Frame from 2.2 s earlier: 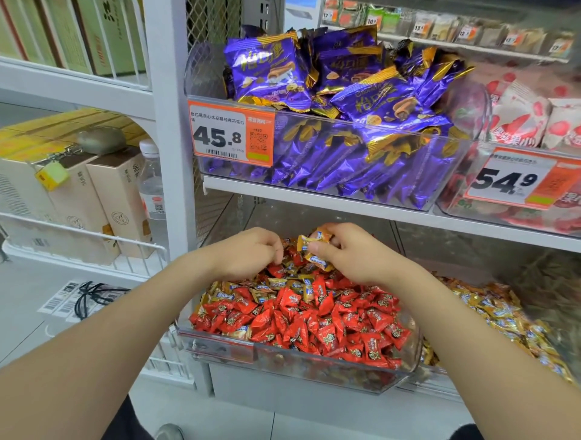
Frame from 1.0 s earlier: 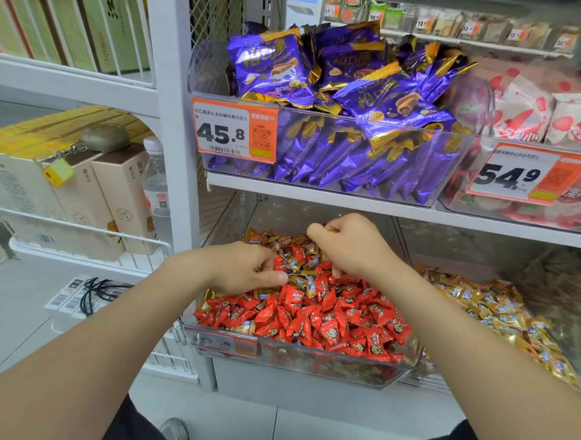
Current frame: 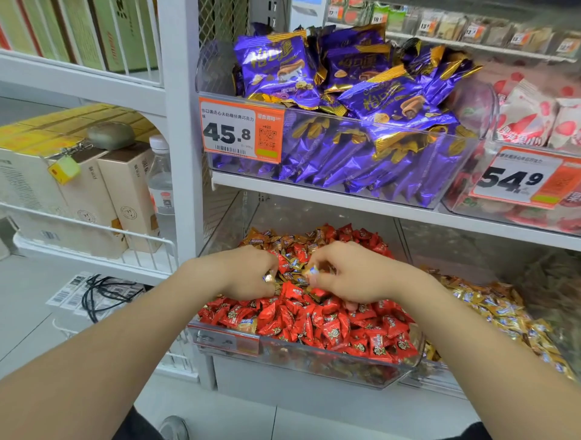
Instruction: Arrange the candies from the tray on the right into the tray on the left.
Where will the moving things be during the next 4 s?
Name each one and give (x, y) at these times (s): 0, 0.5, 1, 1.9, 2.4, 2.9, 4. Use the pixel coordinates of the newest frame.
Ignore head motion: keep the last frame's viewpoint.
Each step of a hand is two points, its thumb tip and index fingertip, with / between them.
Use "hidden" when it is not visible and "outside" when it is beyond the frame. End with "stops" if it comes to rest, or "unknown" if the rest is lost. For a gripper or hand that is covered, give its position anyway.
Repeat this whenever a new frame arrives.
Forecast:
handful of gold-wrapped candies: (314, 271) (335, 265) (334, 261) hidden hidden hidden hidden
handful of gold-wrapped candies: (271, 277) (288, 260) (307, 241) hidden hidden hidden hidden
left hand: (276, 287)/(269, 278) (270, 263)/(277, 268) (306, 241)/(295, 254) (529, 305)/(529, 313) (420, 324)/(426, 321) (342, 315)/(336, 303) (284, 279)/(270, 256)
right hand: (309, 274)/(318, 280) (326, 254)/(310, 250) (325, 240)/(322, 258) (543, 312)/(540, 327) (502, 295)/(480, 292) (349, 294)/(336, 275) (285, 284)/(278, 260)

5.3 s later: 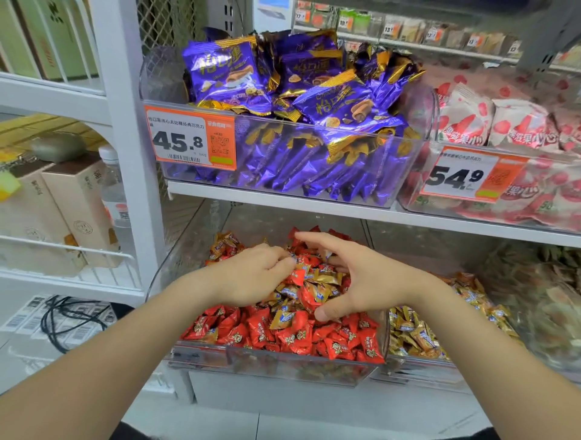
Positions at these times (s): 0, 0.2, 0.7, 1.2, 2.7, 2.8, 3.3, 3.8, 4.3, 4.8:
handful of gold-wrapped candies: hidden hidden (333, 267) hidden (331, 268) (325, 267) (336, 258) (338, 269) (340, 281) (342, 292)
handful of gold-wrapped candies: hidden hidden (285, 270) (290, 258) (269, 246) (267, 244) (260, 258) hidden hidden hidden
left hand: (296, 263)/(289, 264) (282, 287)/(289, 263) (292, 283)/(299, 266) (294, 259)/(291, 267) (282, 257)/(284, 269) (284, 245)/(270, 262) (290, 252)/(249, 276) (262, 325)/(234, 299) (298, 294)/(293, 298) (285, 328)/(291, 311)
right hand: (315, 319)/(295, 233) (304, 301)/(298, 236) (317, 277)/(308, 261) (342, 238)/(348, 253) (329, 248)/(355, 264) (315, 243)/(348, 265) (311, 260)/(312, 273) (315, 257)/(319, 264) (324, 326)/(331, 297) (333, 299)/(357, 302)

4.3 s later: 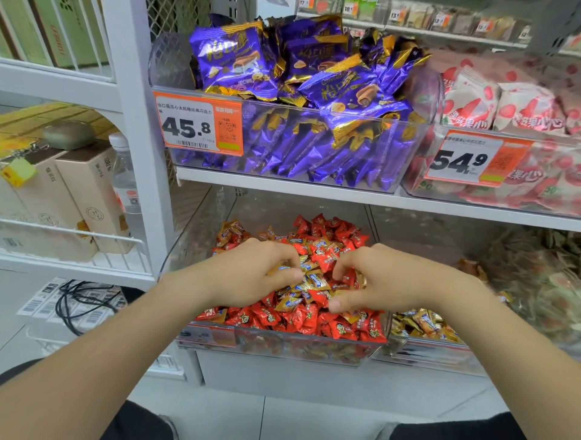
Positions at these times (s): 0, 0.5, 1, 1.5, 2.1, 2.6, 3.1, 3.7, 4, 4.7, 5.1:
handful of gold-wrapped candies: (344, 265) (346, 276) (339, 247) (324, 259) (323, 252) (323, 246) (345, 248) (346, 236) (340, 250) (313, 274) (385, 251)
handful of gold-wrapped candies: hidden hidden hidden (273, 248) (276, 253) (278, 257) (282, 258) (287, 259) (294, 254) (289, 251) (324, 242)
left hand: (303, 276)/(299, 280) (290, 309)/(296, 294) (303, 250)/(282, 269) (276, 251)/(283, 258) (293, 293)/(282, 275) (286, 261)/(284, 266) (297, 282)/(284, 270) (301, 265)/(278, 267) (303, 260)/(292, 254) (294, 254)/(293, 255) (335, 243)/(341, 239)
right hand: (328, 307)/(335, 281) (337, 282)/(360, 285) (318, 238)/(356, 263) (309, 259)/(295, 252) (294, 297)/(303, 272) (315, 246)/(314, 245) (323, 256)/(331, 269) (332, 241)/(363, 253) (327, 251)/(327, 264) (302, 278)/(308, 267) (368, 250)/(377, 259)

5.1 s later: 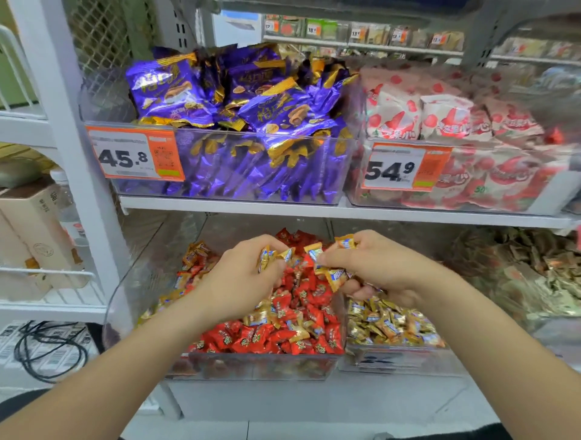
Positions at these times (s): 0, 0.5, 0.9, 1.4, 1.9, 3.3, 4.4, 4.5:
handful of gold-wrapped candies: (332, 261) (421, 297) hidden hidden hidden hidden hidden hidden
handful of gold-wrapped candies: (273, 258) (397, 285) hidden hidden hidden hidden hidden hidden
left hand: (284, 258)/(290, 253) (405, 291)/(395, 278) (398, 302)/(408, 284) (261, 307)/(269, 299) (269, 312)/(255, 305) (235, 255)/(232, 281) (248, 280)/(239, 264) (251, 281)/(247, 259)
right hand: (316, 262)/(325, 270) (410, 319)/(399, 279) (416, 274)/(404, 271) (290, 335)/(284, 308) (289, 293)/(279, 284) (282, 265)/(267, 276) (271, 251)/(272, 262) (279, 248)/(265, 248)

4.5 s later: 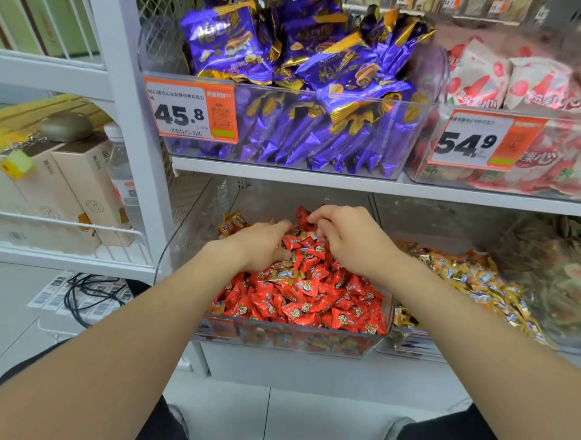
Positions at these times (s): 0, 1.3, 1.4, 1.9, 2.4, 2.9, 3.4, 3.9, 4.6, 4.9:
handful of gold-wrapped candies: hidden (315, 227) (315, 222) (323, 235) (332, 249) hidden hidden hidden (281, 252) (292, 252)
handful of gold-wrapped candies: hidden (280, 235) (278, 243) (261, 248) (254, 233) (282, 266) (279, 250) (236, 238) (256, 253) (265, 259)
left hand: (290, 255)/(286, 233) (276, 227)/(279, 232) (280, 235)/(282, 241) (277, 214)/(264, 239) (277, 235)/(273, 249) (289, 285)/(272, 264) (265, 250)/(261, 250) (248, 244)/(248, 246) (252, 268)/(241, 268) (249, 255)/(250, 255)
right hand: (325, 224)/(309, 223) (310, 224)/(310, 233) (308, 226)/(307, 234) (310, 210)/(321, 232) (308, 270)/(325, 266) (311, 232)/(310, 251) (293, 263)/(303, 264) (281, 283)/(282, 270) (288, 240)/(272, 242) (298, 243)/(288, 249)

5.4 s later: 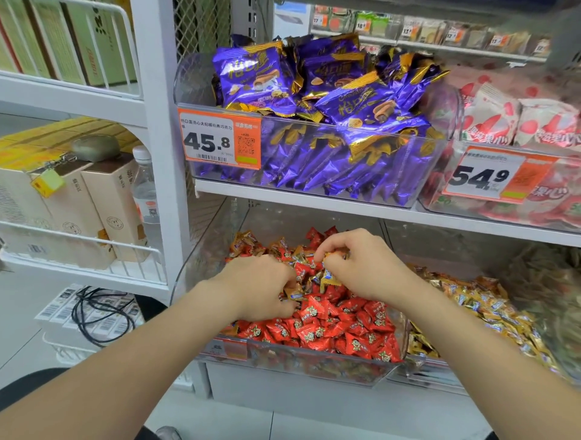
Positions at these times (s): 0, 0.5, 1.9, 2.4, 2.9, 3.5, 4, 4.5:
handful of gold-wrapped candies: (331, 271) (337, 270) (447, 284) hidden hidden hidden hidden hidden
handful of gold-wrapped candies: (292, 290) hidden (386, 292) hidden hidden hidden hidden hidden
bunch of red-wrapped candies: hidden hidden hidden hidden hidden (282, 293) (289, 285) (282, 274)
left hand: (297, 303)/(293, 286) (306, 286)/(290, 284) (404, 278)/(378, 286) (506, 333)/(486, 297) (355, 303)/(344, 294) (297, 343)/(250, 283) (275, 324)/(265, 265) (261, 273)/(283, 246)
right hand: (332, 256)/(315, 263) (339, 258)/(323, 258) (435, 270)/(437, 278) (508, 292)/(489, 288) (399, 307)/(386, 303) (298, 323)/(285, 269) (317, 298)/(297, 263) (298, 255)/(283, 236)

